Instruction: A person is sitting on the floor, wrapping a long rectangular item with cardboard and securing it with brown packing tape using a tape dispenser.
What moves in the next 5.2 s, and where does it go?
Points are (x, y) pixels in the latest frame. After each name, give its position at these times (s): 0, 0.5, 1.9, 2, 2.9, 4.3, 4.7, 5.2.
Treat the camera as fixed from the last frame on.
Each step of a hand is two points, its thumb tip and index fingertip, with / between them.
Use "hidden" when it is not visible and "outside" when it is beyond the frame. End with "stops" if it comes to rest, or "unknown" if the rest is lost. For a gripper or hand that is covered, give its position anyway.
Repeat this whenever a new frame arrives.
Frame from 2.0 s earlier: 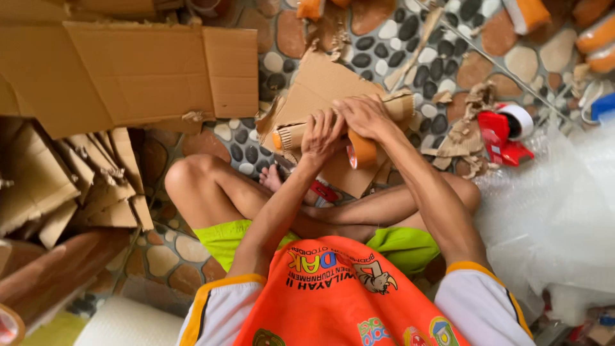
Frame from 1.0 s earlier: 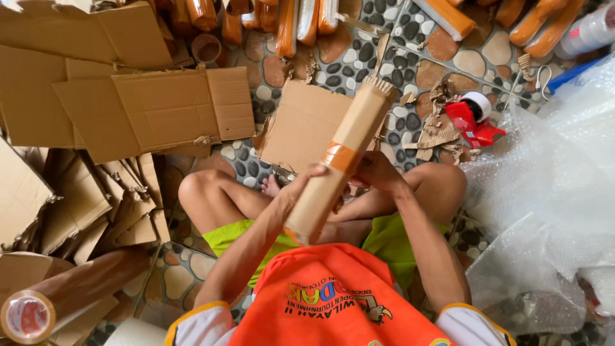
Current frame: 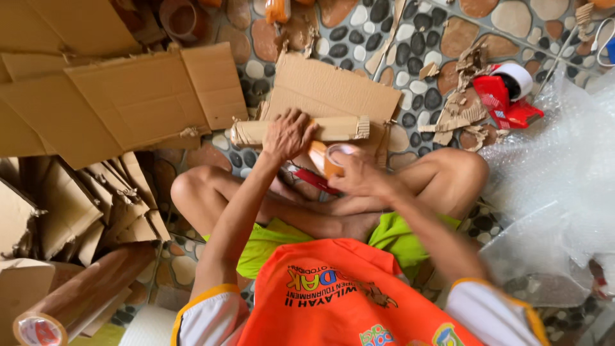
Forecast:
long cardboard-wrapped package: (300, 131) (318, 130) (283, 111) (283, 113) (320, 107) (334, 115) (339, 102) (288, 89)
brown packing tape roll: (337, 160) (401, 131) (349, 166) (351, 168) (355, 136) (438, 155) (382, 74) (358, 155)
left hand: (318, 135)/(311, 129) (344, 135)/(344, 103) (236, 83)/(243, 81) (249, 87)/(238, 82) (320, 112)/(306, 45) (375, 164)/(426, 129) (338, 48)/(342, 35) (223, 39)/(215, 34)
right hand: (330, 183)/(334, 170) (366, 136)/(389, 135) (330, 160)/(354, 173) (330, 158)/(351, 172) (337, 126)/(356, 138) (415, 162)/(430, 161) (392, 84)/(378, 68) (336, 142)/(358, 158)

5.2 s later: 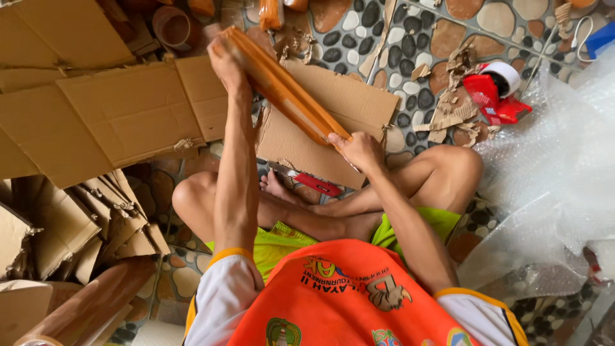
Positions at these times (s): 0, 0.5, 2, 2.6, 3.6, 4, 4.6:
long cardboard-wrapped package: (281, 88) (296, 96) (277, 74) (376, 95) (376, 119) (347, 134) (347, 134)
brown packing tape roll: (352, 152) (389, 142) (359, 133) (293, 151) (263, 140) (264, 142) (273, 134)
red utility knife: (315, 184) (315, 184) (315, 184) (315, 184) (315, 184) (303, 179) (342, 183)
left hand: (214, 39)/(204, 35) (336, 159)/(362, 115) (217, 45)/(235, 44) (345, 145)/(336, 118) (315, 127)/(280, 124) (314, 126)/(282, 125) (292, 122)/(285, 123)
right hand: (330, 140)/(351, 155) (357, 148)/(389, 154) (339, 129)/(360, 143) (357, 140)/(352, 107) (349, 139)/(342, 104) (312, 186)/(306, 165) (352, 192)/(343, 171)

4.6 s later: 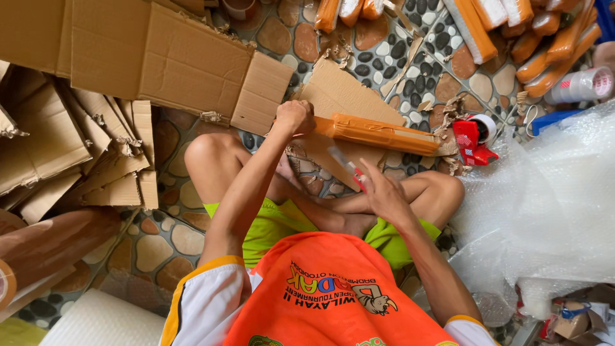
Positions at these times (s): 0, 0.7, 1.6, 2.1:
brown packing tape roll: (296, 121) (284, 125) (271, 131) (261, 108)
red utility knife: (357, 175) (328, 142) (313, 151) (313, 159)
left hand: (319, 114)/(308, 115) (296, 114)/(292, 119) (283, 117)/(278, 122) (267, 109)/(261, 105)
right hand: (367, 184)/(360, 165) (330, 156)/(326, 140) (310, 158)/(309, 147) (314, 178)/(310, 160)

